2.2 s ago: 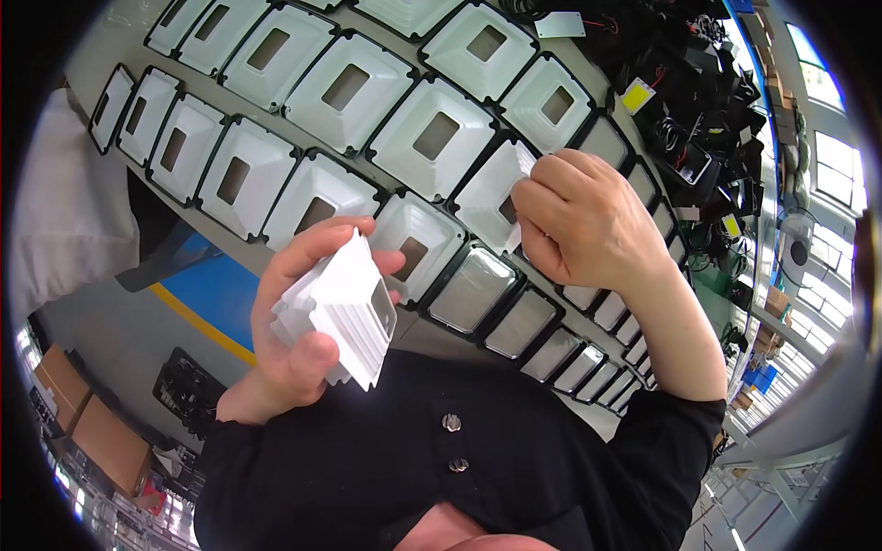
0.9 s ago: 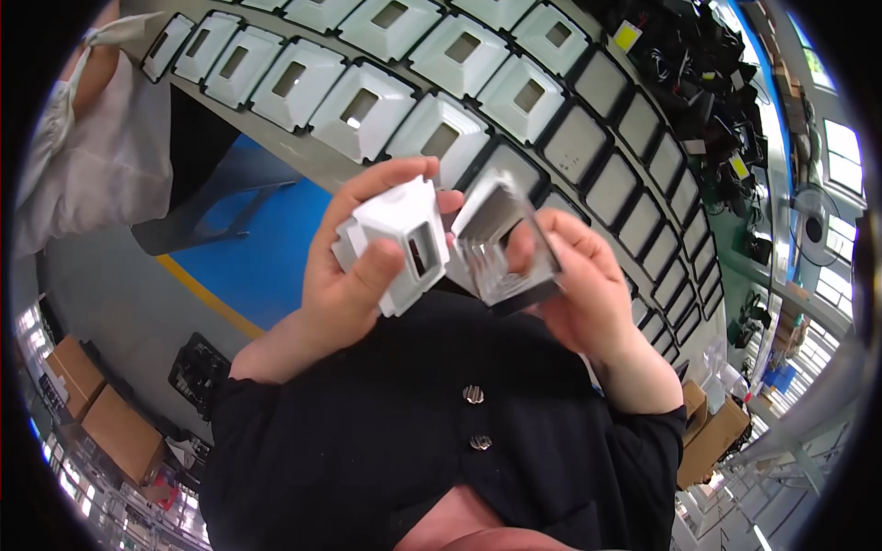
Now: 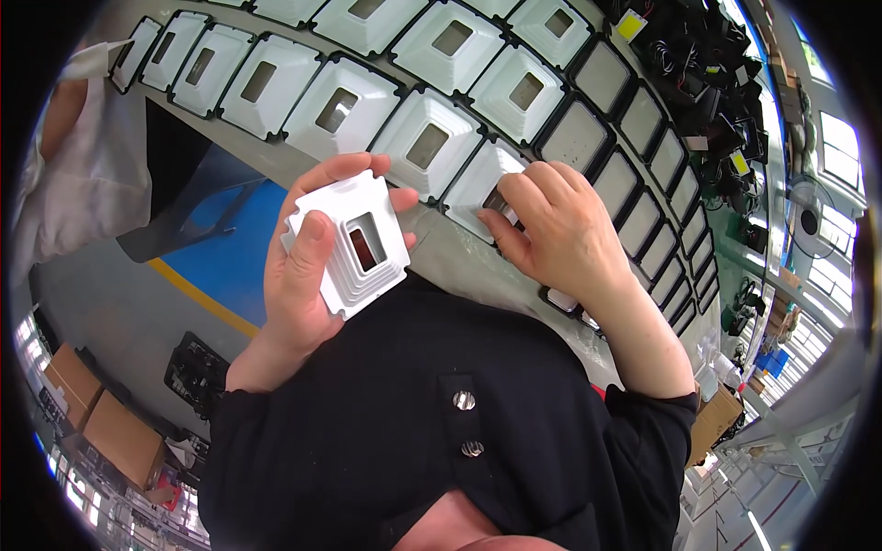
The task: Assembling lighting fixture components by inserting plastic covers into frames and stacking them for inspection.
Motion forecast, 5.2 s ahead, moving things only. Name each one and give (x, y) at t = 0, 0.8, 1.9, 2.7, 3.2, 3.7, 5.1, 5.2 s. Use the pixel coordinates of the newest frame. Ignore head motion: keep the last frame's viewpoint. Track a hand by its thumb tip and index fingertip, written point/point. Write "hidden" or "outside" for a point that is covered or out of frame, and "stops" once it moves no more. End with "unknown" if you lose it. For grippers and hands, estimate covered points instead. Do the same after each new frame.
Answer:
stack of white plastic covers: hidden (448, 299) (508, 342) (508, 347) (505, 321) (481, 306) (471, 235) (472, 238)
white plastic cover: (489, 193) (508, 192) stops
white plastic cover: hidden hidden hidden hidden hidden (559, 291) (597, 77) (597, 76)
right hand: (494, 215)/(512, 202) (488, 325)/(505, 317) (533, 379)/(552, 361) (535, 389)/(554, 364) (541, 352)/(537, 311) (578, 319)/(566, 283) (603, 81)/(611, 81) (604, 80)/(611, 79)

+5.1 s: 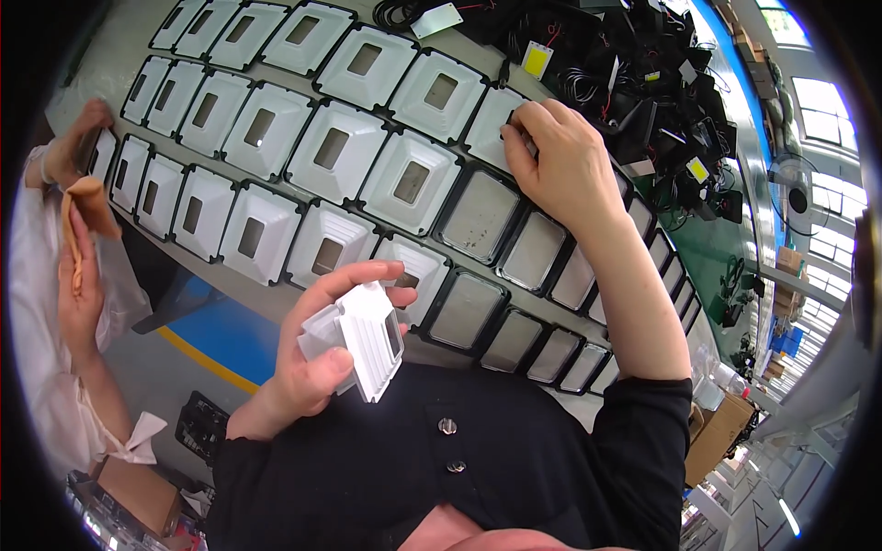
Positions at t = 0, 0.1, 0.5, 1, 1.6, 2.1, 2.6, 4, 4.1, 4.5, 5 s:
stack of white plastic covers: (358, 337) (359, 340) (359, 344) (364, 350) (337, 369) (342, 342) (336, 333) (389, 395) (382, 392) (354, 378) (368, 364)
white plastic cover: hidden hidden hidden hidden (494, 290) (480, 222) (474, 214) (481, 215) stops
white plastic cover: hidden hidden hidden hidden hidden hidden hidden hidden (434, 386) (481, 349) (462, 312)
left hand: (353, 359)/(382, 261) (354, 361)/(382, 262) (356, 364)/(382, 264) (369, 372)/(368, 252) (343, 384)/(334, 286) (347, 363)/(350, 258) (340, 354)/(346, 248) (395, 416)/(395, 320) (379, 403)/(390, 307) (335, 372)/(369, 289) (355, 361)/(388, 281)
right hand: (512, 130)/(522, 127) (512, 130)/(521, 125) (559, 146)/(543, 113) (456, 352)/(439, 312) (527, 311)/(520, 299) (515, 228)/(519, 220) (504, 221)/(500, 212) (433, 420)/(440, 397) (447, 411)/(450, 391) (515, 365)/(517, 365) (493, 328)/(497, 322)

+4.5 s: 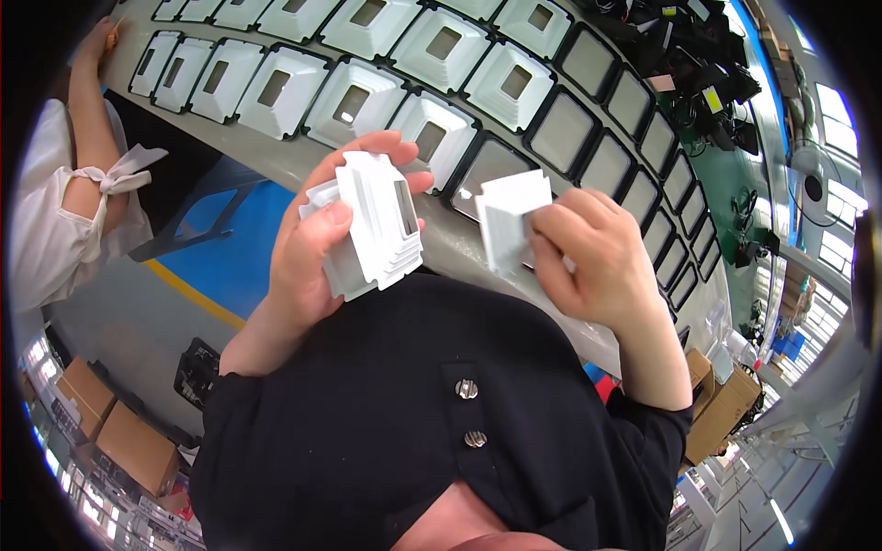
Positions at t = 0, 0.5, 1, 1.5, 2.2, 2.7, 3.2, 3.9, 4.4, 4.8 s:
stack of white plastic covers: (367, 225) (386, 211) (377, 205) (405, 227) (418, 213) (421, 181) (408, 197) (459, 227) (492, 280) (502, 287)
white plastic cover: (513, 218) (490, 190) (485, 187) (511, 179) stops
white plastic cover: hidden hidden hidden hidden (601, 85) (589, 60) (581, 55) (595, 63) stops
left hand: (348, 196)/(395, 135) (373, 182)/(414, 140) (365, 177)/(410, 135) (412, 234)/(423, 140) (424, 201)/(446, 143) (429, 177)/(450, 135) (402, 167)/(437, 135) (461, 272)/(463, 120) (484, 329)/(494, 156) (501, 335)/(508, 159)
right hand: (548, 244)/(552, 239) (522, 211)/(527, 203) (527, 204)/(518, 192) (500, 262)/(473, 228) (599, 97)/(620, 101) (583, 68)/(604, 71) (579, 69)/(601, 65) (442, 316)/(487, 274) (479, 359)/(508, 307) (487, 361)/(515, 309)

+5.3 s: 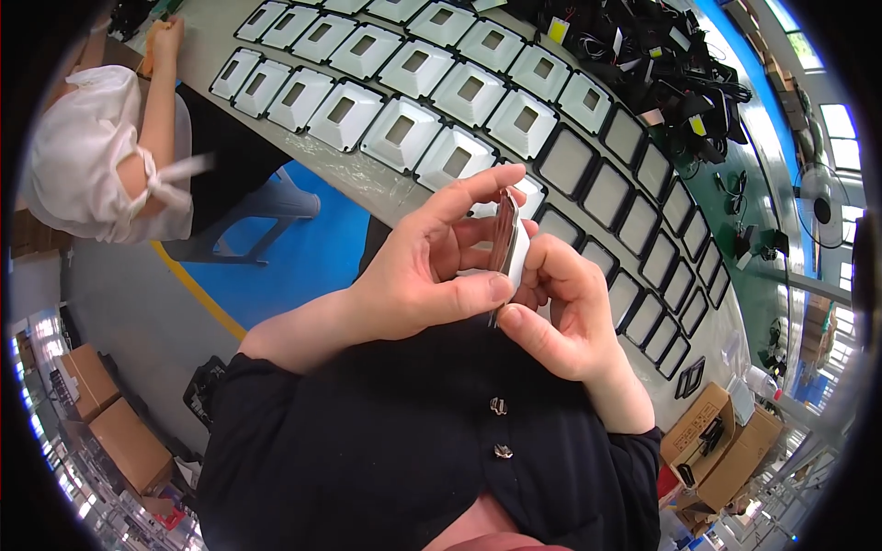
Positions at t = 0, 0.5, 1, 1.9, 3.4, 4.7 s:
stack of white plastic covers: (507, 251) (510, 254) (502, 238) (532, 239) (456, 213) (455, 213)
white plastic cover: hidden hidden hidden hidden (576, 179) (571, 160)
left hand: (506, 286)/(513, 168) (509, 305)/(512, 170) (503, 291)/(506, 168) (529, 249)/(540, 182) (440, 173)/(482, 164) (428, 169)/(482, 148)
right hand: (498, 312)/(524, 296) (525, 261)/(519, 272) (525, 252)/(521, 259) (565, 228)/(549, 242) (584, 193)/(590, 196) (534, 263)/(526, 224)

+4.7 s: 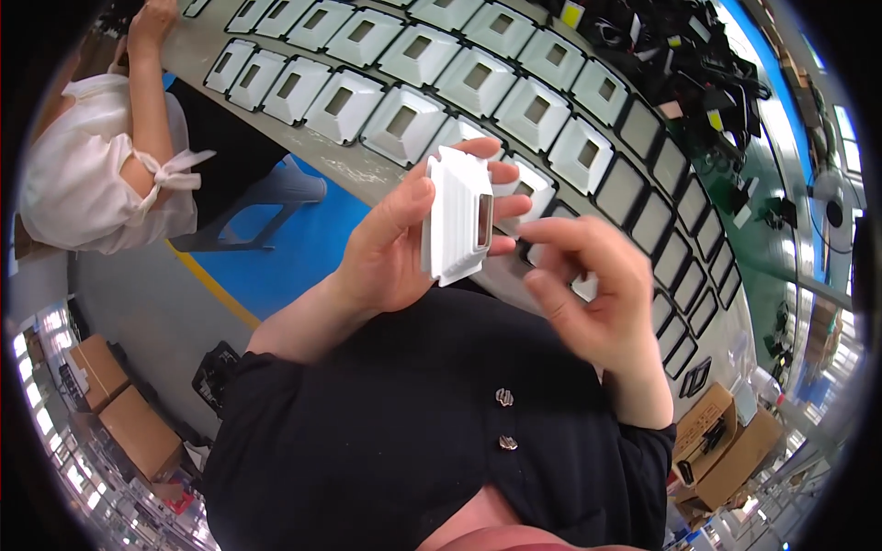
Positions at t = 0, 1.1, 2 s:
stack of white plastic covers: (458, 215) (508, 256) (442, 218)
left hand: (426, 172)/(489, 142) (493, 211)/(529, 193) (417, 176)/(470, 157)
right hand: (540, 268)/(534, 228) (495, 306)/(526, 267) (566, 285)/(576, 287)

